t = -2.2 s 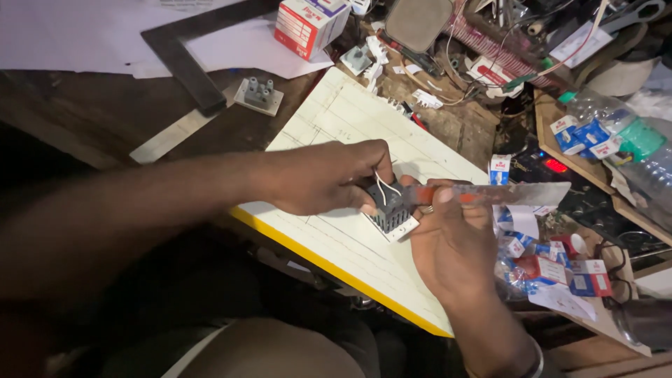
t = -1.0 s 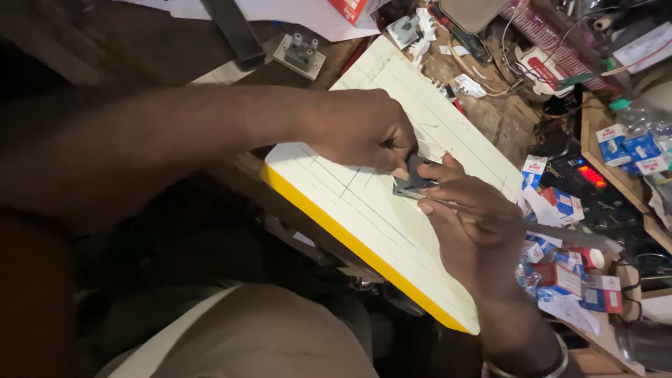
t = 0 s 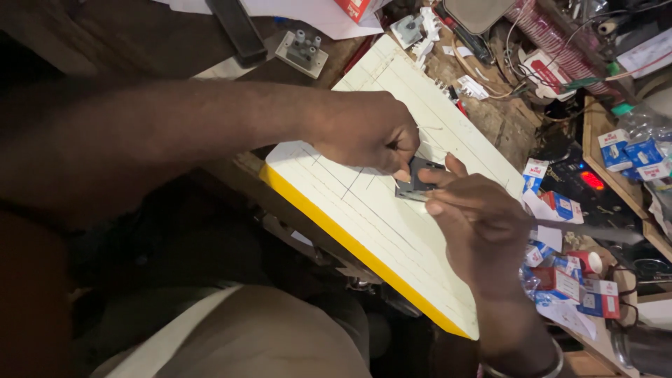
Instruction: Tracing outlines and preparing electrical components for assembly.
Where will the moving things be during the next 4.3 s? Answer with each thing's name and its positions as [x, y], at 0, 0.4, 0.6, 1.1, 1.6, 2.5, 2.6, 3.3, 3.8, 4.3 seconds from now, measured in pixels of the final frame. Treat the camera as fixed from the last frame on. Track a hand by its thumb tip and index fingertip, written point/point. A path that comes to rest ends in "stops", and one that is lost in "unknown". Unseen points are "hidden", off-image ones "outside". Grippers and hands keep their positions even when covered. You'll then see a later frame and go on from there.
long rusty metal blade: [528, 222] [529, 208] [527, 211] [526, 224] [536, 222] [532, 253] [531, 251] [535, 219] [528, 229] [554, 208]
left hand: [401, 177]/[387, 174] [398, 176]/[390, 173] [398, 175]/[389, 173] [397, 179]/[387, 176] [399, 182]/[389, 179] [399, 183]/[389, 180] [398, 183]/[389, 181] [396, 179]/[389, 179] [399, 180]/[391, 179] [399, 197]/[386, 184]
right hand: [428, 203]/[436, 202] [445, 188]/[444, 186] [442, 188]/[442, 183] [438, 191]/[436, 187] [446, 197]/[446, 191] [433, 202]/[432, 198] [432, 201]/[430, 196] [441, 199]/[445, 196] [434, 199]/[441, 191] [478, 200]/[471, 192]

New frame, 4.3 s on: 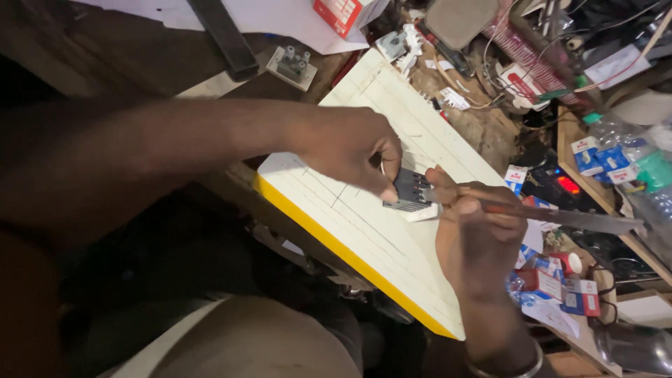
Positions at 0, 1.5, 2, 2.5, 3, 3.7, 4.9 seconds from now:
black and white fan regulator with wires: [412, 193] [476, 234] [431, 195] [403, 199] [396, 204] [389, 203] [391, 205]
long rusty metal blade: [536, 213] [524, 277] [514, 272] [518, 250] [501, 239] [484, 260] [495, 245]
left hand: [387, 204]/[374, 191] [419, 267]/[450, 201] [390, 213]/[419, 180] [372, 188]/[399, 180] [383, 178]/[398, 183] [388, 189]/[399, 188] [386, 188]/[397, 189]
right hand: [464, 206]/[457, 198] [484, 248]/[528, 229] [509, 248]/[500, 207] [446, 221]/[443, 199] [424, 216]/[426, 199] [408, 214]/[409, 206] [417, 221]/[415, 212]

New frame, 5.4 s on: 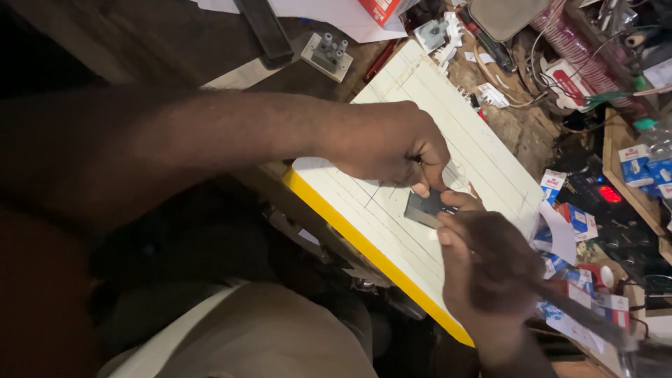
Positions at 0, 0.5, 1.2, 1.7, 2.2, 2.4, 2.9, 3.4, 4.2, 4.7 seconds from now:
black and white fan regulator with wires: [427, 208] [430, 205] [432, 206] [448, 196] [474, 195] [489, 194] stops
long rusty metal blade: [523, 279] [512, 278] [550, 244] [608, 241] [571, 274] [581, 274] [560, 280] [631, 228] outside outside
left hand: [418, 186]/[431, 193] [421, 193]/[426, 194] [420, 186]/[436, 188] [414, 214]/[446, 179] [470, 233]/[471, 216] [470, 214]/[463, 203] [450, 119]/[449, 79] [445, 175]/[441, 168] outside [441, 118]/[438, 95]
right hand: [442, 229]/[445, 219] [431, 227]/[435, 224] [460, 226]/[454, 219] [547, 220]/[525, 210] [507, 243]/[498, 229] [519, 245]/[506, 235] [504, 254]/[497, 228] [474, 247]/[479, 222] [493, 252]/[511, 229] [457, 242]/[502, 185]

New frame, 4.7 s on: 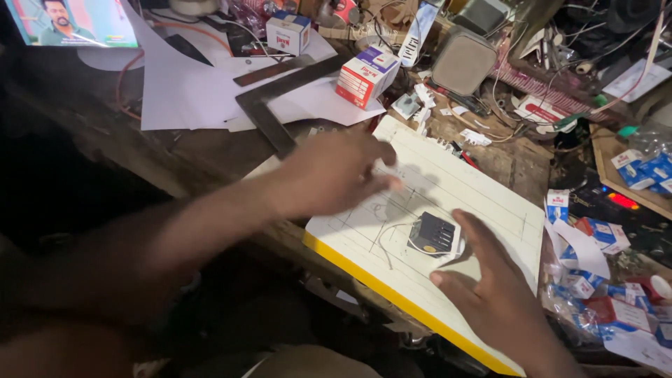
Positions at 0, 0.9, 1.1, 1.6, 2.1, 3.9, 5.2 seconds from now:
black and white fan regulator with wires: [437, 235] [450, 330] [476, 298] [428, 196] [428, 197] [517, 256] [509, 231]
left hand: [387, 178]/[382, 161] [407, 351]/[419, 302] [396, 297]/[393, 264] [340, 166]/[329, 155] [346, 177]/[333, 161] [359, 196]/[338, 173] [355, 182]/[333, 173]
right hand: [438, 273]/[460, 216] [459, 365]/[473, 314] [472, 340]/[492, 281] [430, 231]/[445, 192] [435, 237]/[449, 195] [547, 242]/[526, 234] [528, 211]/[513, 208]

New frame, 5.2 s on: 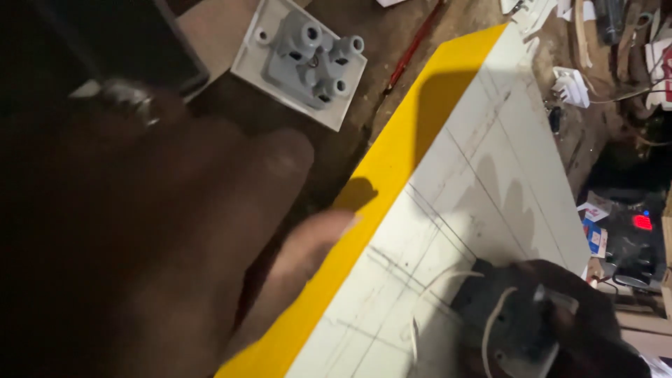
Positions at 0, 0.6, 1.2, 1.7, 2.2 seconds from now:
black and white fan regulator with wires: [511, 318] [492, 336] [476, 345] [577, 363] outside
left hand: [321, 271]/[278, 200] [315, 235]/[237, 209] [314, 224]/[258, 180] [312, 218]/[269, 166] [314, 222]/[292, 163]
right hand: [553, 304]/[531, 273] [462, 371]/[542, 336] [442, 375]/[523, 350] outside outside

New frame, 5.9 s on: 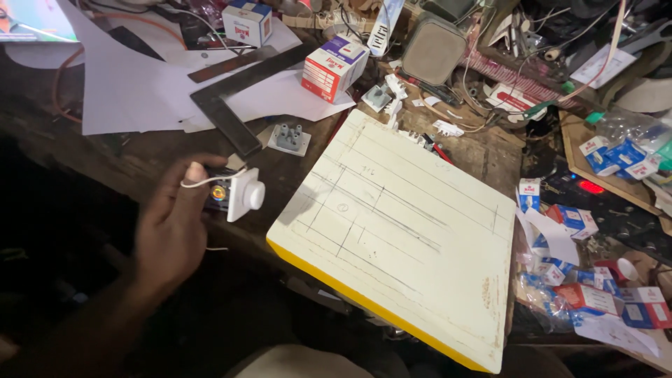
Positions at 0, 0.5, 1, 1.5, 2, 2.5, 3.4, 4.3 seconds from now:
black and white fan regulator with wires: [233, 194] [238, 202] [246, 121] [251, 110] [256, 99] stops
red, white and purple Maru box: [335, 67] [335, 67] [335, 67] [335, 67] [358, 50] [423, 173] [448, 322] [509, 311]
left hand: [196, 169]/[222, 165] [203, 173]/[233, 174] [248, 137]/[238, 115] [294, 103]/[298, 75] [351, 75]/[334, 39] [386, 205]/[377, 166] [385, 310]/[433, 270] [409, 283]/[414, 254]

